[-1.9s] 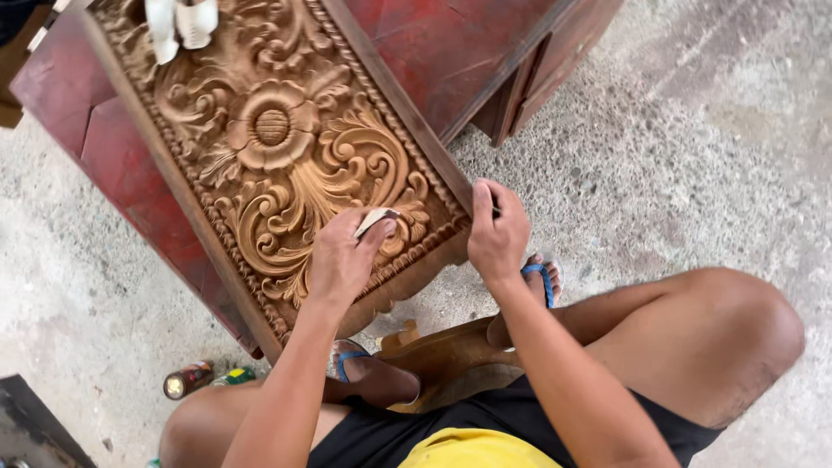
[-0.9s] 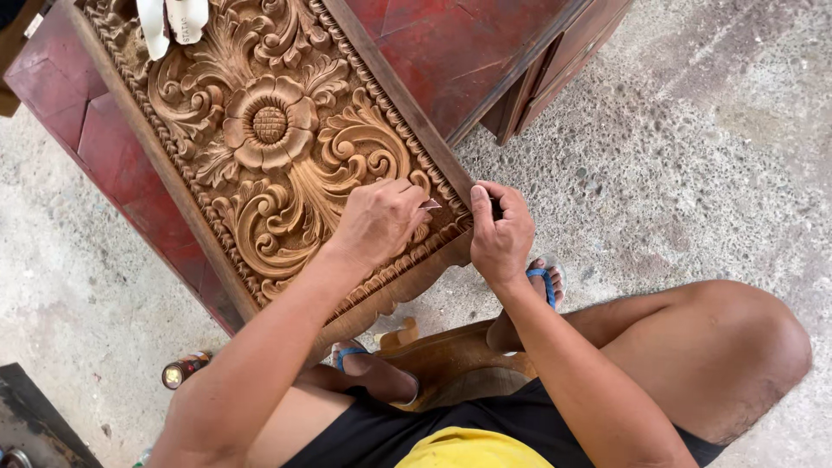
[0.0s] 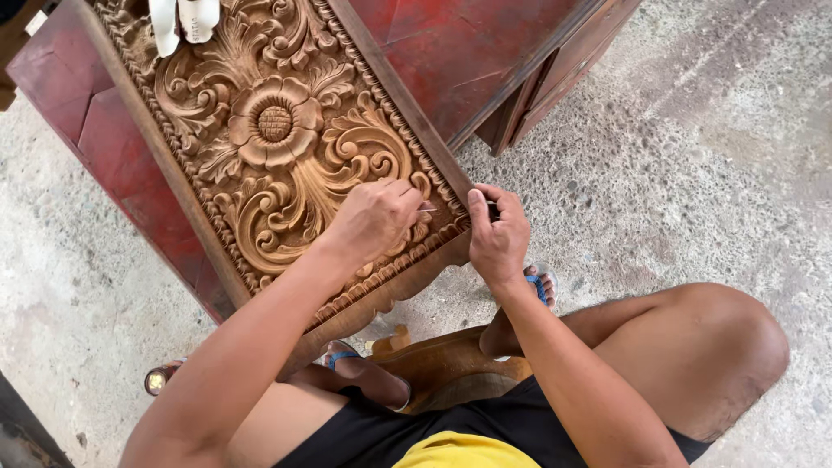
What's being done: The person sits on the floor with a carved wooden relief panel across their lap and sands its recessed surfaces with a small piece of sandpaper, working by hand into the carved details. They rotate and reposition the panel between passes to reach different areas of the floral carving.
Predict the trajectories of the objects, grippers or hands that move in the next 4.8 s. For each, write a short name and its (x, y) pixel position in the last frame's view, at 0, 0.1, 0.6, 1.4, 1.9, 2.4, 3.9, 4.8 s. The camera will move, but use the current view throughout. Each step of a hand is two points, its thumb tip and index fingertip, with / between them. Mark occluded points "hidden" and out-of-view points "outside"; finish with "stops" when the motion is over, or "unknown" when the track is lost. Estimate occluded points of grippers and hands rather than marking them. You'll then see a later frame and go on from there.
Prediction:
small folded sandpaper piece: (425, 209) (395, 194) (431, 199) (419, 196) (412, 195) (410, 194) (415, 204) (499, 232)
left hand: (414, 210)/(407, 205) (405, 195)/(390, 201) (424, 206)/(413, 202) (426, 198)/(414, 201) (427, 202)/(414, 199) (421, 207)/(412, 199) (415, 208)/(420, 199) (308, 336)/(288, 317)
right hand: (474, 193)/(478, 188) (475, 193)/(478, 189) (476, 192)/(480, 187) (472, 192)/(478, 186) (467, 194)/(473, 188) (473, 191)/(478, 185) (478, 193)/(484, 187) (485, 240)/(485, 234)

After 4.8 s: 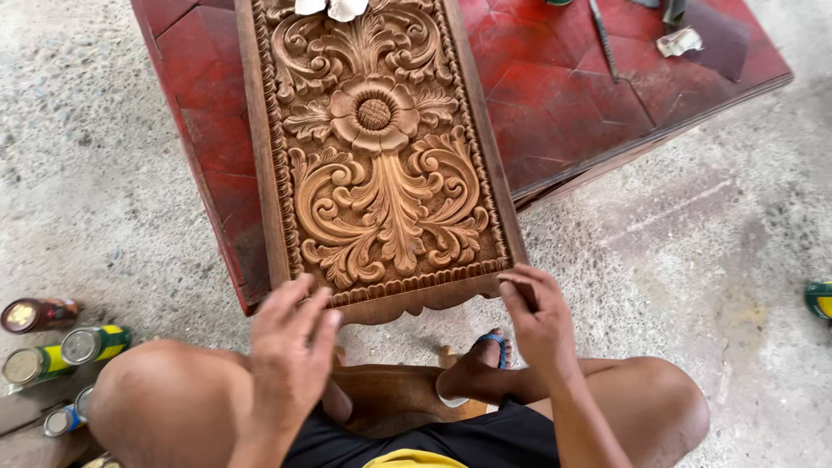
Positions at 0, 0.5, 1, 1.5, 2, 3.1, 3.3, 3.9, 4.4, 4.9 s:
carved wooden relief panel: (373, 114) (373, 114) (371, 118) (363, 153) (354, 155) stops
small folded sandpaper piece: (520, 289) (529, 269) (515, 278) (526, 324) (450, 226) (429, 237) (433, 230) (443, 225) (463, 216) (451, 228)
left hand: (335, 315)/(325, 291) (277, 318)/(262, 300) (271, 327)/(261, 304) (291, 336)/(261, 311) (293, 320)/(256, 299) stops
right hand: (508, 291)/(505, 286) (515, 264)/(518, 255) (504, 281)/(507, 272) (509, 321)/(509, 312) (435, 240)/(451, 247) (429, 245)/(443, 239) (434, 239)/(443, 229) (435, 232)/(447, 226) (444, 229)/(456, 228) (444, 235)/(460, 231)

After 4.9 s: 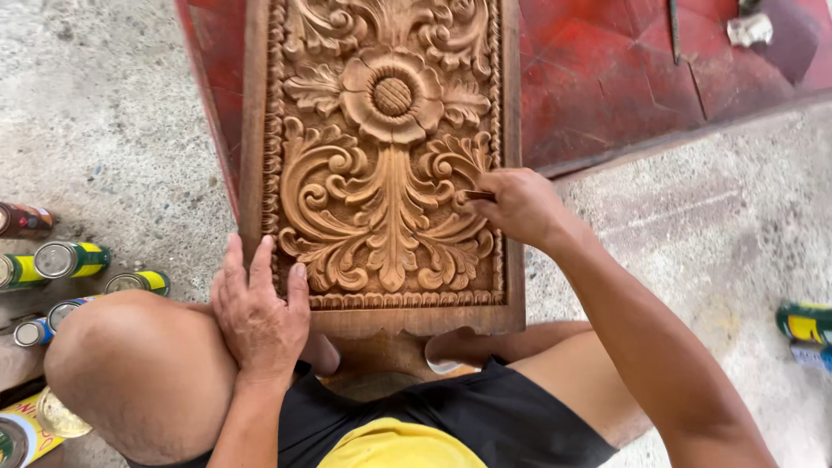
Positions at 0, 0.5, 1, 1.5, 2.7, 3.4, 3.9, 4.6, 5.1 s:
small folded sandpaper piece: (478, 196) (459, 196) (456, 194) (455, 198) (473, 188) (407, 217) (445, 195) (452, 209) (448, 215)
left hand: (299, 268)/(265, 240) (300, 268)/(267, 239) (296, 268)/(262, 238) (299, 269)/(265, 240) (303, 276)/(268, 243) (416, 226)/(408, 222) (430, 209)/(438, 188) (432, 217)/(445, 193) (430, 230)/(443, 198)
right hand: (470, 202)/(487, 200) (455, 203)/(471, 213) (448, 200)/(465, 206) (450, 210)/(465, 210) (459, 192)/(467, 199) (504, 185)/(505, 158) (462, 149)/(483, 111) (464, 157)/(485, 123) (467, 156)/(487, 125)

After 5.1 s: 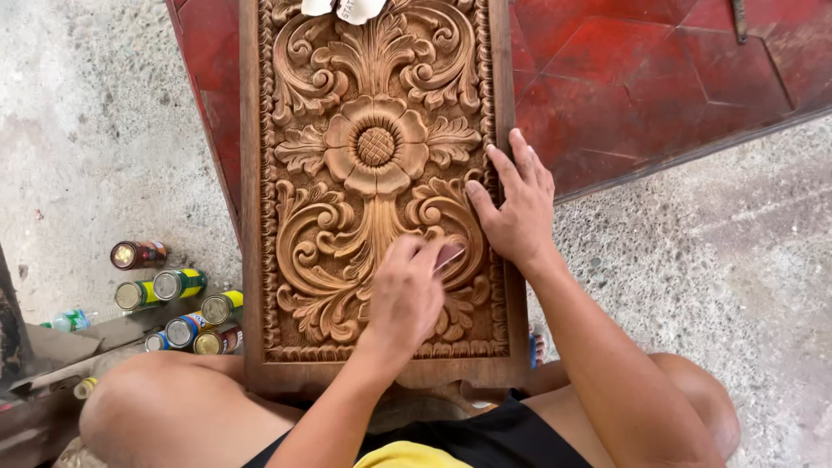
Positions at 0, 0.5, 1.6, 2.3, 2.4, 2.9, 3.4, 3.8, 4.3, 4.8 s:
carved wooden relief panel: (376, 147) (375, 146) (379, 146) (378, 146) (379, 147) (382, 147) (384, 149) (370, 150) (360, 166) (361, 152)
small folded sandpaper piece: (449, 256) (448, 264) (454, 259) (450, 245) (446, 252) (446, 253) (288, 323) (282, 334) (119, 240) (174, 276)
left hand: (430, 273)/(441, 239) (431, 274)/(436, 260) (437, 253)/(454, 232) (432, 257)/(450, 230) (431, 260)/(448, 235) (425, 254)/(438, 237) (305, 312)/(299, 299) (286, 322)/(274, 311) (112, 227)/(107, 218) (175, 261)/(162, 252)
right hand: (473, 187)/(494, 150) (470, 184)/(491, 145) (468, 182)/(492, 143) (470, 182)/(492, 142) (469, 182)/(491, 144) (467, 179)/(491, 139) (474, 176)/(498, 137) (505, 253)/(518, 255) (396, 370)/(426, 379) (442, 274)/(438, 220)

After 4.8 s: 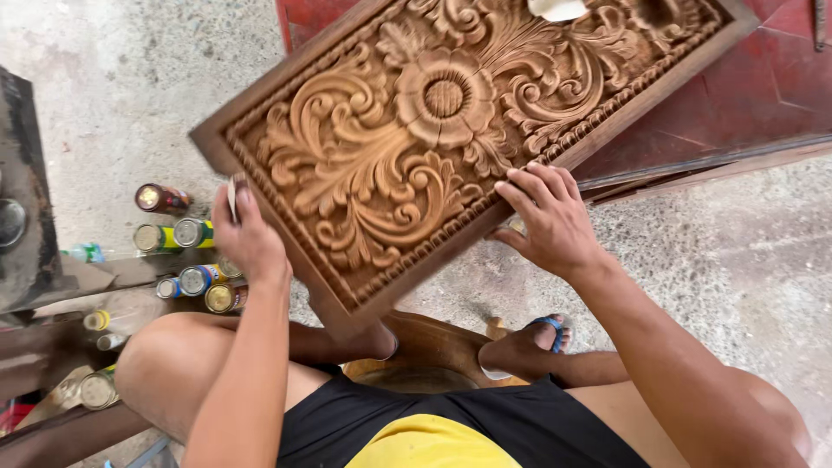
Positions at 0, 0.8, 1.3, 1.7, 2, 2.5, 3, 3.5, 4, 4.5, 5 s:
carved wooden relief panel: (443, 99) (446, 85) (443, 83) stops
small folded sandpaper piece: (234, 199) (385, 199) (384, 195) (396, 202) (394, 194) (381, 198) (394, 209) (411, 198) (402, 204) (454, 272) (430, 214)
left hand: (239, 183)/(225, 174) (399, 198)/(388, 200) (392, 196)/(380, 204) (397, 199)/(392, 200) (402, 202)/(394, 206) (392, 197)/(379, 203) (395, 203)/(389, 205) (410, 202)/(404, 201) (406, 202)/(398, 198) (415, 339)/(403, 290) (325, 186)/(304, 151)
right hand: (492, 238)/(498, 183) (476, 129)/(497, 108) (477, 130)/(493, 111) (481, 130)/(493, 108) (481, 131)/(493, 114) (483, 130)/(495, 112) (484, 130)/(494, 113) (484, 129)/(498, 117) (480, 124)/(498, 105) (437, 268)/(435, 260) (431, 221)/(419, 206)

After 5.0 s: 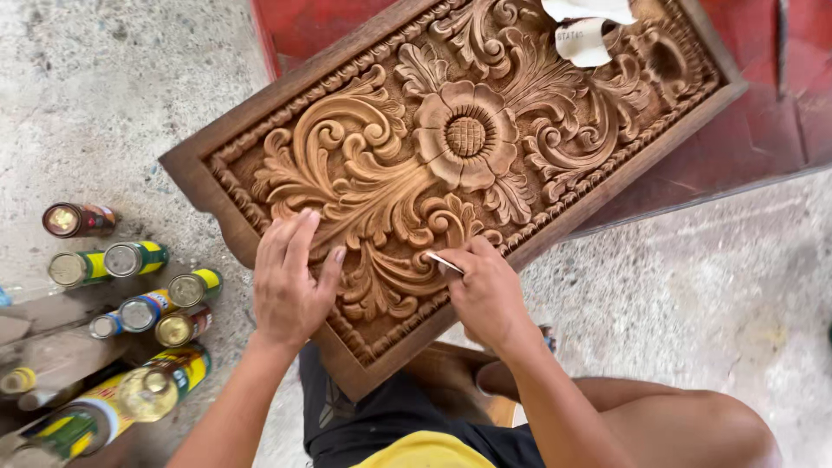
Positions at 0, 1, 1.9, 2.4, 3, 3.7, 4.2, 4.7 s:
small folded sandpaper piece: (445, 263) (435, 270) (431, 284) (434, 263) (423, 262) (523, 287) (448, 256) (398, 247)
left hand: (338, 247)/(313, 212) (323, 261)/(313, 234) (327, 252)/(316, 229) (326, 246)/(317, 226) (324, 241)/(315, 221) (377, 297)/(391, 277) (318, 405)/(315, 394) (281, 400)/(278, 387)
right hand: (447, 271)/(431, 254) (446, 285)/(439, 268) (448, 267)/(428, 260) (422, 258)/(445, 266) (426, 268)/(432, 264) (518, 294)/(524, 284) (430, 277)/(441, 271) (388, 258)/(412, 260)

